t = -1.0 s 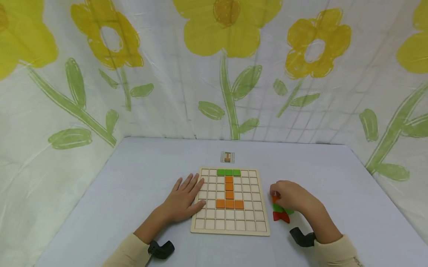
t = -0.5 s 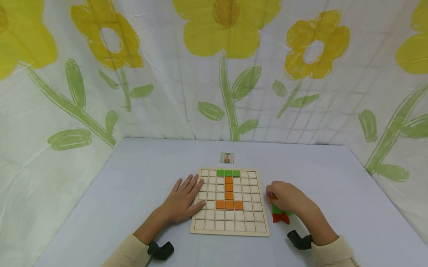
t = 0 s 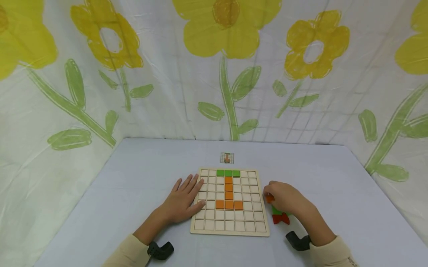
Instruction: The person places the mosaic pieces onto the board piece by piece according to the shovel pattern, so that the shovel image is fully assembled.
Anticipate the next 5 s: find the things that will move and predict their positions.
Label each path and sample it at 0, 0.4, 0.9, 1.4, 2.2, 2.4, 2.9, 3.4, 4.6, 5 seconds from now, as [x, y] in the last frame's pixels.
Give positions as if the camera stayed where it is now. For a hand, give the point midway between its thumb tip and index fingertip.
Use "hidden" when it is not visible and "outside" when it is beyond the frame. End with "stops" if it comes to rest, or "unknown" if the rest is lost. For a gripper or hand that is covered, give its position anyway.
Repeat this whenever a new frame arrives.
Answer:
orange square tile: [270, 199] [269, 198] [261, 198] [253, 202] [235, 213] [231, 215] stops
green square tile: [288, 211] [288, 211] [288, 211] [288, 211] [288, 211] [288, 211] [288, 211] [288, 211] [280, 205] hidden
red quarter-circle tile: [276, 219] [276, 219] [276, 219] [276, 219] hidden hidden hidden hidden [270, 212] [270, 219]
right hand: [266, 201] [264, 200] [256, 200] [247, 205] [231, 214] [229, 217] [225, 218] [244, 221] [267, 211] [269, 212]

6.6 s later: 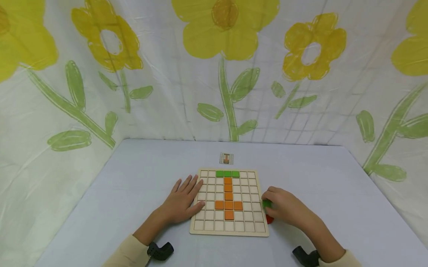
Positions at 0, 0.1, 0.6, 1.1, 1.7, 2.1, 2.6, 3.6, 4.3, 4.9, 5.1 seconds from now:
green square tile: [267, 203] [265, 203] [258, 204] [249, 206] [239, 209] [232, 212] [224, 214] [218, 217] stops
right hand: [262, 206] [260, 206] [253, 207] [244, 209] [234, 213] [227, 215] [220, 217] [215, 219] [244, 212] [267, 203] [266, 203]

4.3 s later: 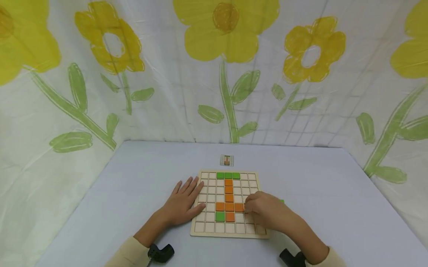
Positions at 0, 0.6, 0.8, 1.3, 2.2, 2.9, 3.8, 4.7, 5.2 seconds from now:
green square tile: [272, 200] [272, 201] [271, 201] [269, 202] [262, 205] [251, 211] [244, 219] [238, 219] [239, 217]
right hand: [245, 214] [268, 205] [267, 204] [265, 203] [257, 207] [248, 213] [241, 222] [234, 222] [256, 214]

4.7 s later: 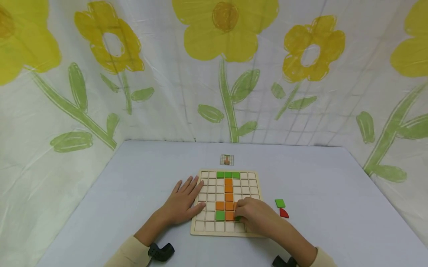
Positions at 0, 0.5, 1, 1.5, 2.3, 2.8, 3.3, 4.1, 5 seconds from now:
green square tile: [280, 203] [280, 203] [280, 203] [275, 205] [266, 207] [255, 215] [243, 221] [229, 227] [229, 227]
right hand: [234, 221] [256, 213] [275, 208] [270, 207] [261, 210] [249, 220] [239, 226] [225, 232] [254, 223]

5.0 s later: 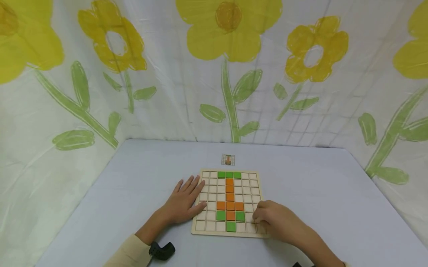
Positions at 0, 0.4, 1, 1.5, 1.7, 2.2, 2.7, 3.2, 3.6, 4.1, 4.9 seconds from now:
red quarter-circle tile: [271, 220] [271, 220] [274, 221] [273, 219] [273, 218] [264, 216] [243, 216] [227, 220] [219, 225] stops
right hand: [255, 223] [271, 221] [268, 224] [269, 224] [268, 222] [259, 220] [239, 221] [224, 224] [216, 228] stops

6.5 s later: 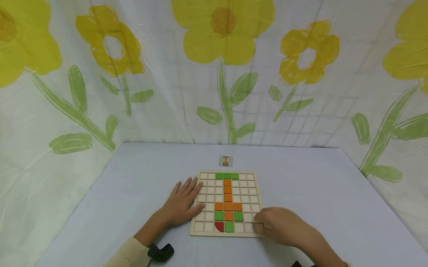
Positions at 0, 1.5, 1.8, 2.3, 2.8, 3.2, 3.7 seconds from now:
red quarter-circle tile: hidden [279, 214] [276, 213] [271, 213] [265, 215] [258, 216] [250, 220]
right hand: [258, 230] [275, 218] [272, 217] [267, 217] [260, 219] [253, 220] [246, 225]

